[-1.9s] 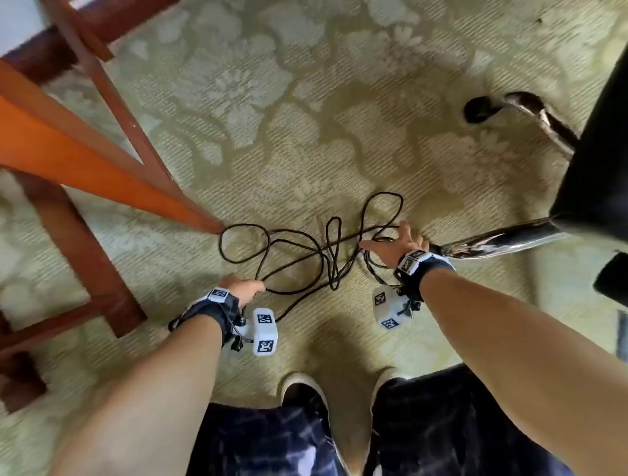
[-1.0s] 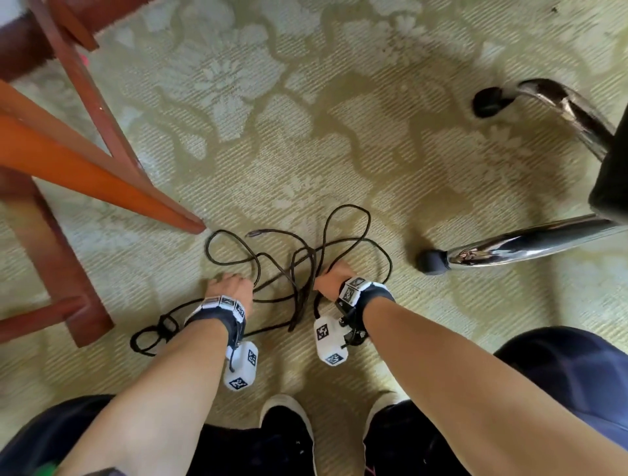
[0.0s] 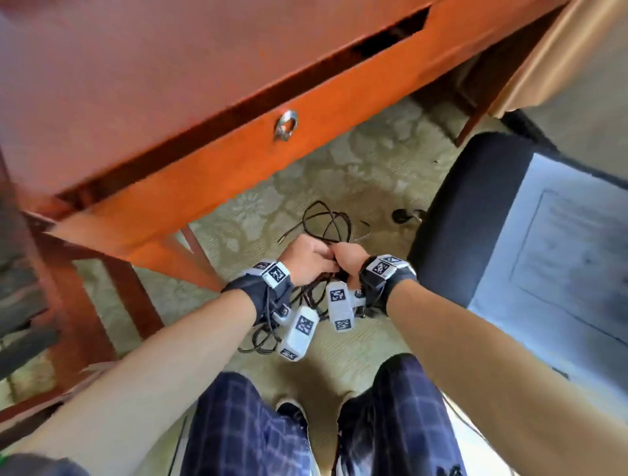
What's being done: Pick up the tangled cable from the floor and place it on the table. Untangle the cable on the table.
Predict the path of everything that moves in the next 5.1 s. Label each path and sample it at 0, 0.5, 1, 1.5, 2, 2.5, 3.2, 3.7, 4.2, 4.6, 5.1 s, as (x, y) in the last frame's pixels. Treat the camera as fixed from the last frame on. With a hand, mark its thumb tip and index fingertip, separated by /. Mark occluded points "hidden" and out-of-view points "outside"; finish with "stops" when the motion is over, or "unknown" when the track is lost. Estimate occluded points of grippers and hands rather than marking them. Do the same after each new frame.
long black cable: (319, 270) (445, 122) outside outside outside outside outside outside outside outside outside
left hand: (340, 269)/(339, 268) (511, 38)/(514, 25) unknown
right hand: (329, 251)/(325, 259) (476, 23)/(459, 60) outside outside outside outside outside outside outside outside outside

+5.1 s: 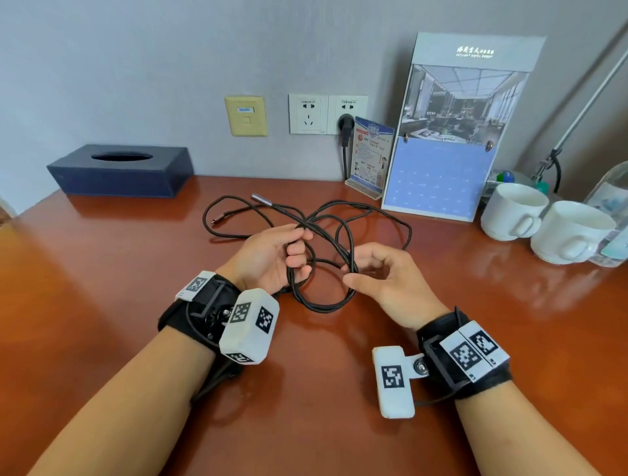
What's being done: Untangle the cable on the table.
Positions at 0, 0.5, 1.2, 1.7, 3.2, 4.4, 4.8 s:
long black cable: (316, 250) (317, 245) (323, 251) (314, 246) (321, 244) (329, 233) (333, 233)
left hand: (303, 230)/(309, 237) (302, 230)/(303, 236) (321, 239)/(308, 238) (280, 222)/(285, 236) (330, 264)/(353, 264) (297, 217)/(305, 218) (311, 219)/(323, 237)
right hand: (346, 277)/(347, 271) (351, 259)/(358, 267) (391, 236)/(386, 253) (415, 226)/(403, 235) (343, 259)/(329, 261) (415, 221)/(404, 230) (433, 215)/(421, 219)

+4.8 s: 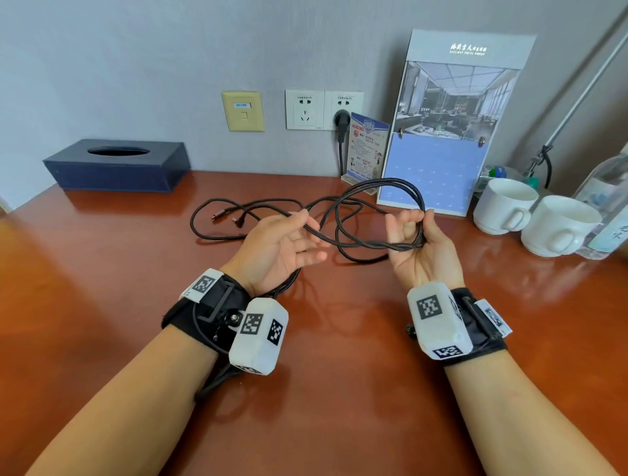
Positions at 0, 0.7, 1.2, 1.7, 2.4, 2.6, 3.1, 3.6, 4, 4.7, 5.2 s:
long black cable: (329, 226) (323, 227) (312, 227) (310, 236) (315, 228) (317, 225) (316, 219) (294, 245) (283, 247) (299, 233) (275, 242)
left hand: (308, 212)/(319, 230) (325, 239)/(322, 235) (328, 244)/(318, 246) (332, 258)/(312, 247) (282, 225)/(289, 214) (279, 219)/(289, 216) (293, 220)/(297, 218) (332, 236)/(343, 219) (306, 234)/(321, 225) (251, 191)/(247, 206) (148, 161)/(145, 171)
right hand: (425, 208)/(414, 212) (385, 239)/(399, 195) (330, 254)/(329, 264) (327, 259)/(331, 276) (436, 208)/(397, 234) (454, 210)/(421, 218) (401, 219)/(394, 215) (345, 230)/(330, 259) (302, 293)/(296, 303) (402, 216)/(397, 228) (425, 246)/(427, 247)

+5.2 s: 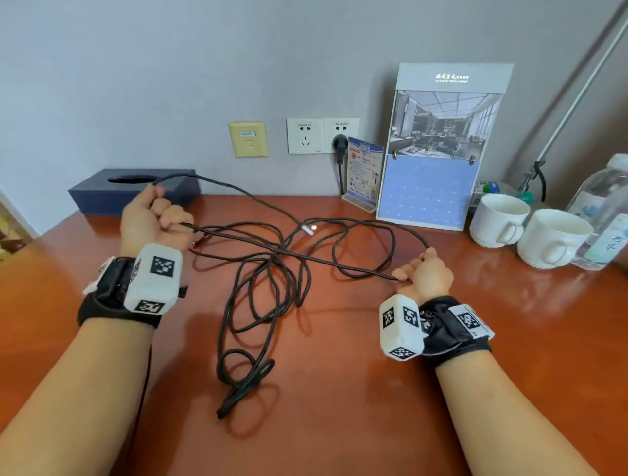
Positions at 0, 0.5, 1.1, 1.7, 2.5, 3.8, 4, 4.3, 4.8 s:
long black cable: (277, 260) (275, 266) (279, 281) (274, 280) (303, 245) (229, 281) (230, 282) (269, 259) (279, 262)
left hand: (161, 189)/(158, 198) (230, 233)/(233, 231) (291, 235)/(297, 240) (268, 327)/(279, 321) (240, 269)/(242, 248) (213, 195)/(203, 228) (200, 197)/(194, 227) (166, 229)/(125, 231) (209, 230)/(217, 248)
right hand: (421, 261)/(422, 261) (397, 237)/(379, 244) (307, 245)/(304, 270) (305, 248)/(312, 242) (346, 240)/(334, 250) (228, 303)/(233, 262) (228, 288)/(239, 311) (321, 219)/(363, 245) (337, 240)/(334, 213)

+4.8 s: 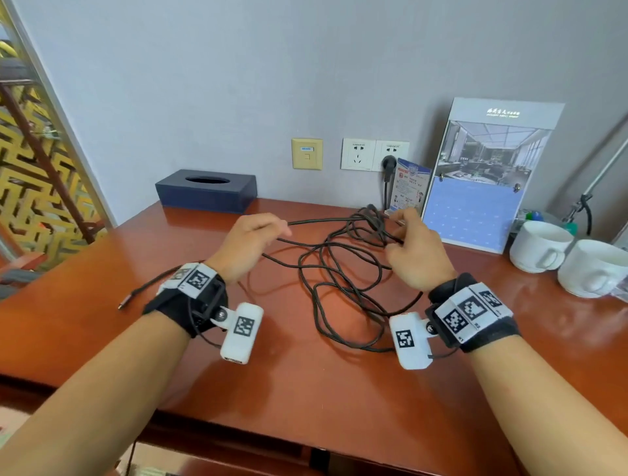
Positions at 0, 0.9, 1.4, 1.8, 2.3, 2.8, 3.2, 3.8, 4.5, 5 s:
long black cable: (339, 257) (335, 275) (334, 269) (326, 269) (338, 274) (333, 269) (350, 276) (328, 283) (338, 275) (350, 277)
left hand: (286, 223)/(291, 238) (334, 247)/(336, 257) (333, 245)/(334, 256) (308, 239)/(303, 261) (341, 258)/(327, 273) (314, 238)/(316, 257) (354, 266)/(365, 269) (298, 234)/(301, 249) (310, 206)/(324, 216) (354, 279)/(358, 282)
right hand: (389, 244)/(388, 221) (370, 246)/(362, 256) (393, 243)/(400, 255) (392, 245)/(380, 263) (353, 250)/(357, 265) (441, 246)/(448, 231) (364, 250)/(357, 238) (444, 242)/(459, 228) (354, 257)/(346, 249) (374, 233)/(369, 234)

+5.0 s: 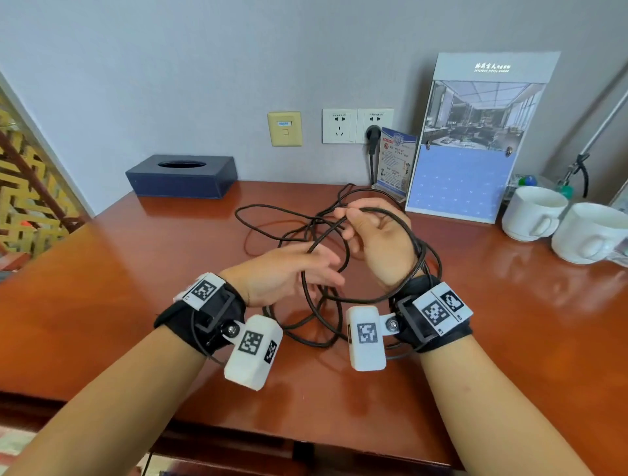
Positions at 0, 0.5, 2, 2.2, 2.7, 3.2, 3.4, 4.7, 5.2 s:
long black cable: (329, 260) (320, 257) (311, 250) (311, 247) (309, 249) (319, 248) (318, 250) (320, 262) (312, 251)
left hand: (331, 262)/(338, 264) (263, 195)/(275, 203) (170, 193)/(171, 220) (167, 202)/(160, 213) (210, 228)/(192, 167) (318, 221)/(319, 204) (313, 208)/(316, 199) (327, 238)/(318, 244) (276, 228)/(265, 227)
right hand: (352, 211)/(347, 212) (349, 226)/(344, 222) (419, 213)/(402, 230) (425, 217)/(409, 232) (394, 210)/(382, 226) (367, 217)/(366, 236) (379, 213)/(377, 233) (358, 241)/(350, 242) (382, 214)/(372, 214)

